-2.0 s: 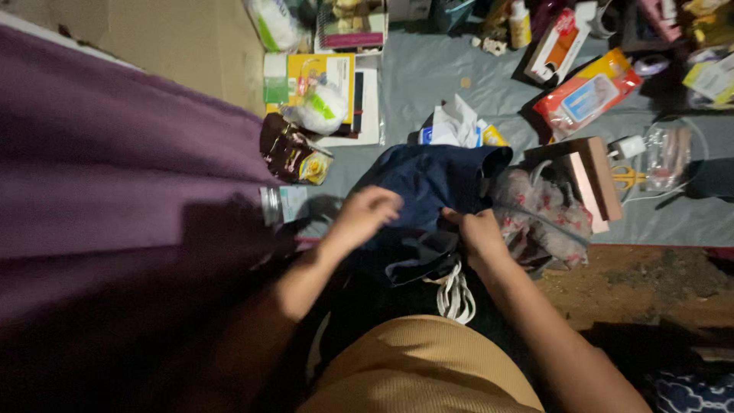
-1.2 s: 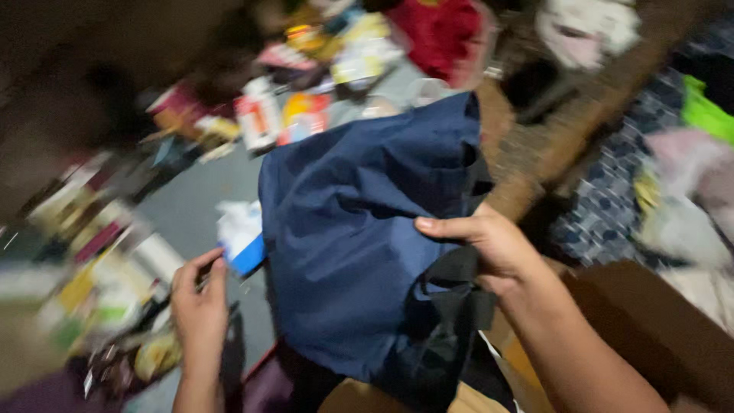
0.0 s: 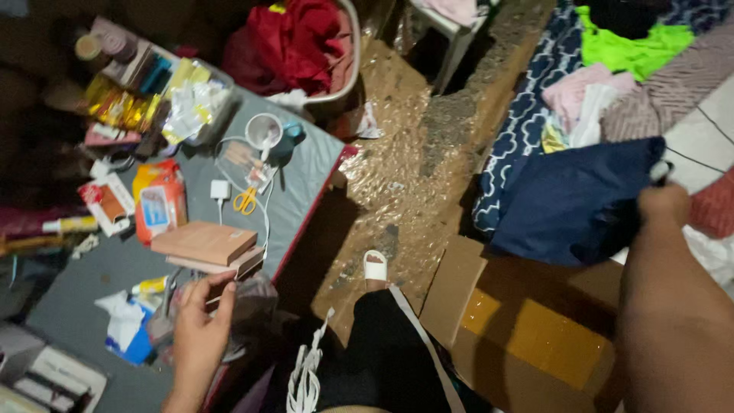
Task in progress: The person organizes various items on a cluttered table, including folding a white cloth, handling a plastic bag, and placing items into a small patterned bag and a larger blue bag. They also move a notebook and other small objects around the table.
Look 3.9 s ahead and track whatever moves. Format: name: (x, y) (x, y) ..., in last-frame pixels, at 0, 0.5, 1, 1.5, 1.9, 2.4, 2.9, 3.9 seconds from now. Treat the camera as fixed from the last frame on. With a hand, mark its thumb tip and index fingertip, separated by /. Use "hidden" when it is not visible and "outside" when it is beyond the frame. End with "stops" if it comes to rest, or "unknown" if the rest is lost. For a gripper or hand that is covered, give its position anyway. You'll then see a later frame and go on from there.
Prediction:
navy blue fabric bag: (573, 204) (575, 176) stops
green-topped plastic bag bunched with a clear bottle: outside outside outside outside outside outside outside (146, 180)
left hand: (231, 286)/(229, 275) (214, 298)/(208, 288) (77, 367)/(71, 357) outside outside outside outside (107, 192)/(134, 185)
right hand: (652, 184)/(658, 183) (462, 152)/(481, 116) (94, 315)/(43, 281) (79, 395)/(60, 365) (136, 393)/(128, 363) (136, 399)/(129, 363) (130, 399)/(126, 361) (166, 341)/(178, 321)

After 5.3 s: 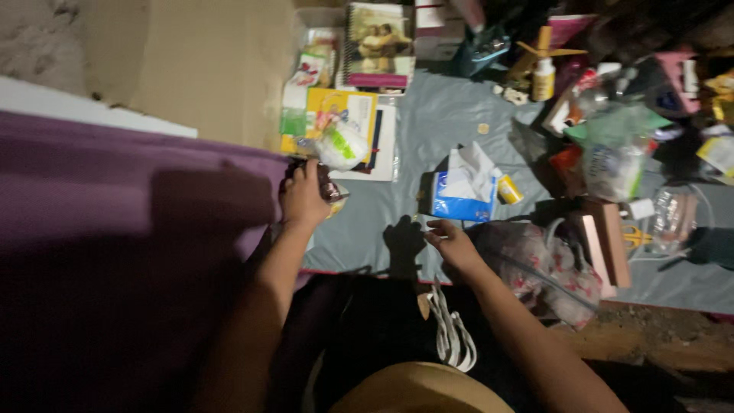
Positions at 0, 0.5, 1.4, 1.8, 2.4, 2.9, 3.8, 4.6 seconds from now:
dark brown snack pouch: (321, 187) (426, 235) (663, 216) (687, 229) (674, 241) stops
small round bag of cotton with green stripe: (341, 145) (341, 145) (341, 145) (341, 145) (352, 139) (344, 136) (344, 125) (411, 236)
yellow notebook with stack of papers: (339, 124) (339, 124) (339, 124) (339, 124) (339, 124) (337, 120) (335, 117) (396, 222)
spiral-bound book with picture cover: (378, 46) (378, 46) (378, 46) (378, 46) (378, 46) (378, 46) (378, 46) (439, 151)
clear plastic container: (312, 52) (312, 52) (312, 52) (312, 52) (312, 52) (312, 52) (312, 52) (373, 153)
white and green Texas packet: (299, 92) (299, 92) (299, 92) (299, 92) (299, 92) (299, 92) (299, 92) (361, 188)
left hand: (328, 201)/(316, 163) (430, 241)/(444, 191) (606, 218)/(613, 165) (382, 191)/(365, 186) (319, 128)/(336, 131) (315, 125)/(335, 129) (314, 127)/(332, 144) (380, 232)/(389, 255)
right hand: (428, 236)/(430, 224) (458, 274)/(490, 212) (686, 231)/outside (690, 237)/outside (440, 175)/(453, 145) (388, 155)/(397, 155) (384, 163)/(390, 158) (440, 259)/(443, 253)

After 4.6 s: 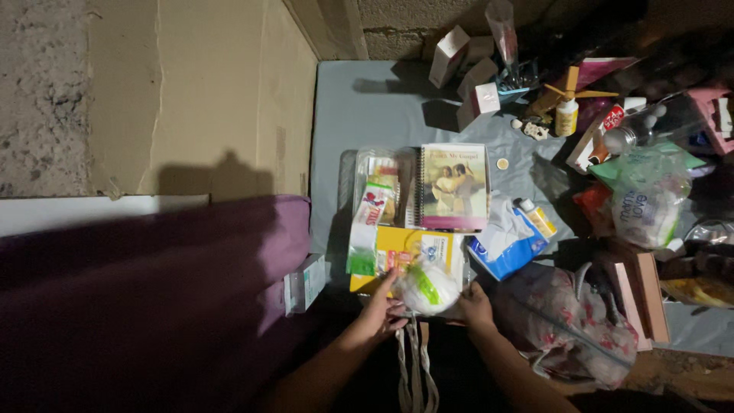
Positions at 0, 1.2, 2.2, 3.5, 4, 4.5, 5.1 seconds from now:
small round bag of cotton with green stripe: (425, 287) (461, 300) stops
yellow notebook with stack of papers: (407, 262) (429, 266) stops
spiral-bound book with picture cover: (452, 187) (475, 195) (501, 208) (616, 305) outside outside outside
clear plastic container: (380, 189) (409, 186) stops
white and green Texas packet: (368, 227) (403, 233) stops
left hand: (391, 274)/(400, 293) (396, 226)/(388, 218) (508, 214)/(488, 203) (614, 299)/(562, 268) (702, 330)/(692, 302) (701, 304)/(700, 300) outside
right hand: (455, 296)/(458, 289) (493, 226)/(504, 218) (518, 214)/(507, 202) (607, 334)/(623, 301) outside/(712, 300) outside outside

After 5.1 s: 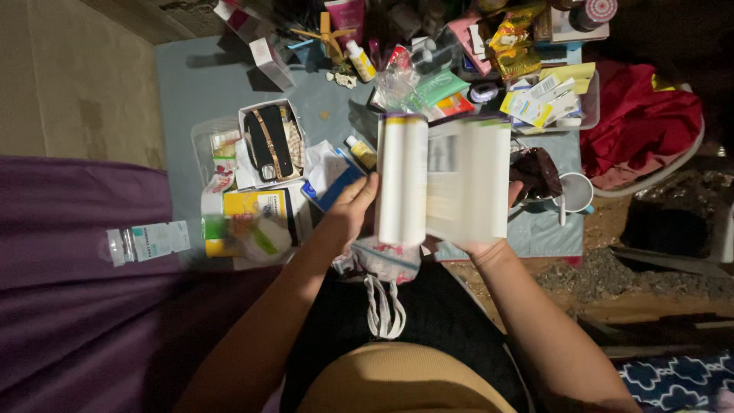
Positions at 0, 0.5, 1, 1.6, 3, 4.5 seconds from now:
small round bag of cotton with green stripe: (262, 240) (262, 240) (262, 240) (262, 240) (262, 240) (396, 180)
spiral-bound book with picture cover: (438, 180) (447, 183) (417, 196) (387, 205) (460, 196) (483, 194)
left hand: (375, 177)/(395, 178) (399, 188)/(398, 174) (390, 193)/(372, 160) (362, 203)/(357, 188) (333, 215)/(331, 217) (212, 200)/(211, 195)
right hand: (526, 185)/(457, 160) (504, 180)/(436, 166) (440, 210)/(431, 189) (438, 174)/(443, 144) (472, 211)/(484, 185) (357, 187)/(377, 170)

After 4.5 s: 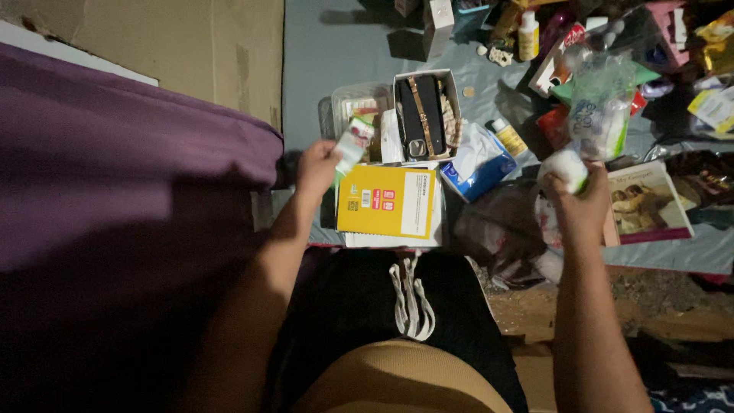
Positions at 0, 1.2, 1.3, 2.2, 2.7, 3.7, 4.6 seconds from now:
small round bag of cotton with green stripe: (563, 172) (556, 126) stops
white and green Texas packet: (351, 147) (365, 125) (364, 122) (370, 119) stops
black phone case: (420, 117) (420, 117) (423, 117) (448, 125) (453, 144) (472, 139) outside
rose-gold watch strap: (422, 116) (422, 116) (422, 116) hidden hidden (440, 175) (447, 142)
left hand: (340, 155)/(338, 148) (370, 150)/(342, 128) (369, 151)/(347, 130) (420, 153)/(421, 148) (404, 140)/(413, 142) (446, 131)/(445, 132) (444, 137)/(446, 135)
right hand: (550, 175)/(579, 160) (457, 162)/(465, 146) (447, 149)/(457, 134) (468, 167)/(467, 149) (487, 166)/(490, 154) (513, 177)/(508, 173) (722, 126)/(718, 121)

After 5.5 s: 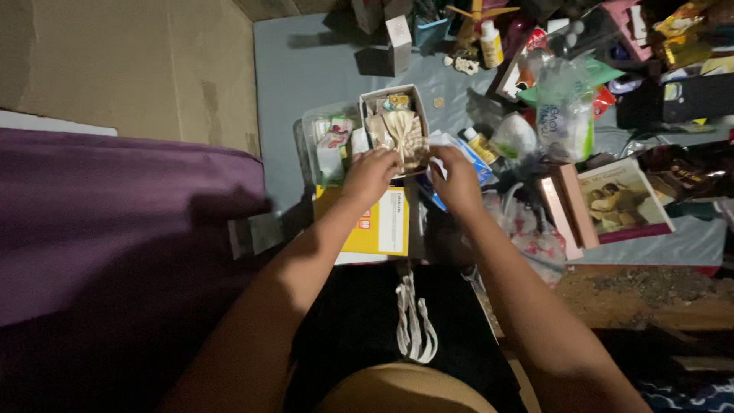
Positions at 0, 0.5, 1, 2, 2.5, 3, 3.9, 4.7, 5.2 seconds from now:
white and green Texas packet: (333, 147) (333, 147) (333, 147) (333, 147) (345, 148) (342, 145) (337, 143) (346, 137) (346, 137)
rose-gold watch strap: (343, 168) (296, 171) (325, 182) (376, 203) hidden hidden hidden hidden hidden
beige plaid bow: (398, 135) (406, 140) (472, 176) (388, 224) (380, 221) stops
small clear packet with white header: (360, 143) (360, 143) (360, 143) (360, 143) (360, 143) (367, 152) (385, 149) (385, 134) (373, 144)
left hand: (398, 169)/(398, 163) (300, 161)/(299, 156) (321, 163)/(321, 160) (379, 229)/(378, 210) (337, 168)/(314, 155) (326, 167)/(310, 151) (338, 170)/(332, 152) (371, 174)/(381, 149) (350, 170)/(348, 158)
right hand: (433, 165)/(430, 152) (413, 155)/(422, 133) (492, 170)/(488, 164) (403, 179)/(402, 163) (379, 194)/(367, 179) (366, 183)/(372, 146) (408, 156)/(420, 143) (391, 157)/(397, 137) (382, 166)/(381, 149)

